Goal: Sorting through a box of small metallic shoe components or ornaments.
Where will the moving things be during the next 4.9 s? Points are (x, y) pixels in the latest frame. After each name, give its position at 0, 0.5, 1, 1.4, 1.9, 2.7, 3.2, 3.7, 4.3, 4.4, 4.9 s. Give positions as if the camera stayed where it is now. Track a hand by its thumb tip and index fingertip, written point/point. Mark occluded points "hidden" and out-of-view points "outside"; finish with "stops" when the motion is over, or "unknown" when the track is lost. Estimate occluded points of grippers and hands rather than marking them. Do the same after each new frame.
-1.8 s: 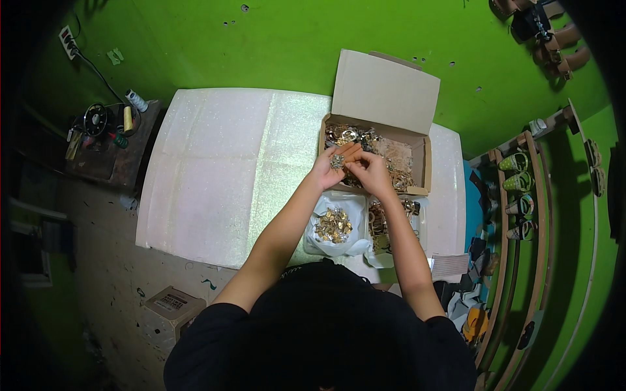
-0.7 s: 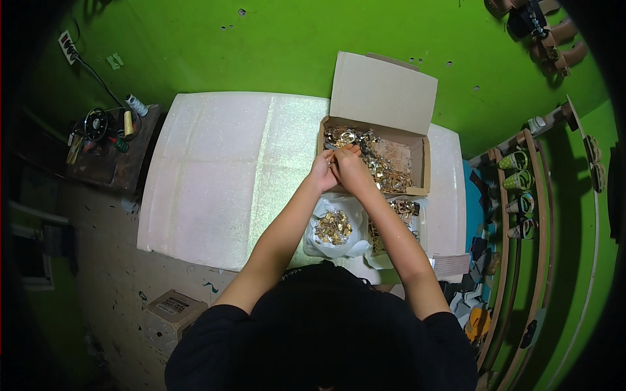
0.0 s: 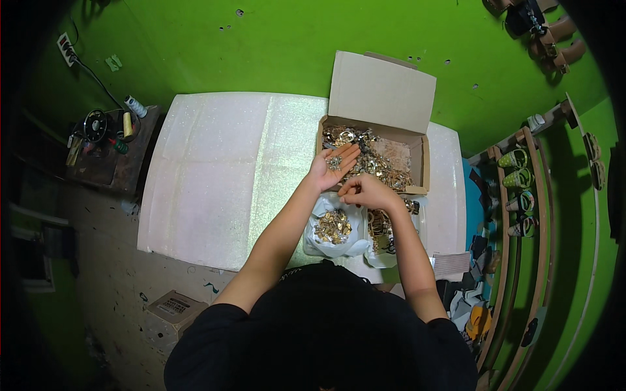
right hand: (346, 200)/(345, 198) (338, 168)/(333, 160) (338, 163)/(339, 157) (343, 160)/(346, 158) (343, 180)/(342, 175) (338, 163)/(340, 159) (344, 206)/(341, 204) (353, 171)/(354, 170) (342, 162)/(341, 157) (341, 163)/(342, 157) (350, 160)/(351, 158)

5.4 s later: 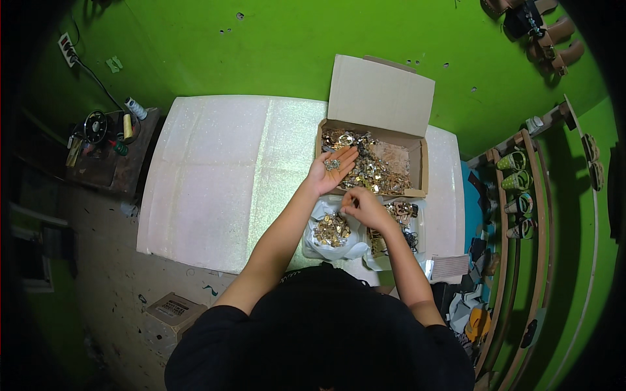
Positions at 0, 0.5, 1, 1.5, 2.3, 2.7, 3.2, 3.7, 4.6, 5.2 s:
right hand: (345, 207)/(345, 204) (339, 169)/(335, 160) (341, 165)/(340, 160) (342, 171)/(338, 174) (335, 170)/(338, 158) (334, 165)/(336, 158) (334, 165)/(339, 160) (346, 176)/(345, 175) (345, 206)/(346, 203) (338, 168)/(338, 157)

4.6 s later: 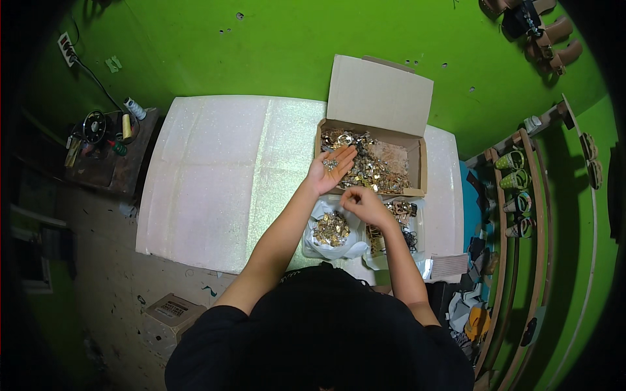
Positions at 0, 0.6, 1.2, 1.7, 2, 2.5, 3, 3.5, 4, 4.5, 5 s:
right hand: (344, 206)/(345, 202) (337, 168)/(337, 157) (336, 166)/(336, 162) (337, 160)/(338, 158) (344, 160)/(342, 165) (344, 204)/(344, 208) (344, 187)/(344, 183) (343, 166)/(337, 158) (338, 164)/(338, 162) (333, 165)/(333, 160) (338, 162)/(336, 157)

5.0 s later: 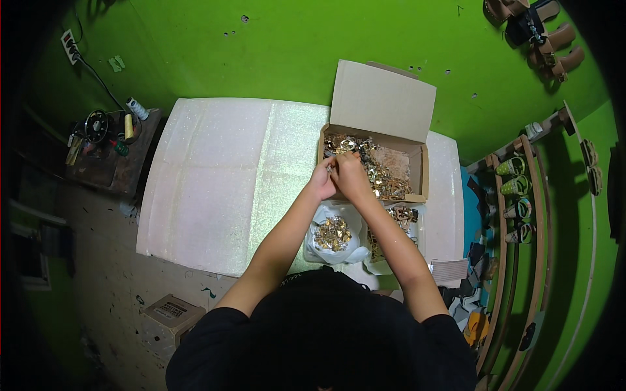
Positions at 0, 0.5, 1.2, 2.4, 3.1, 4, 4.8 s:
right hand: (339, 167)/(338, 162) (342, 162)/(338, 161) (341, 217)/(340, 217) (332, 169)/(332, 165) (340, 170)/(340, 170) (342, 195)/(341, 190) (339, 169)/(338, 166)

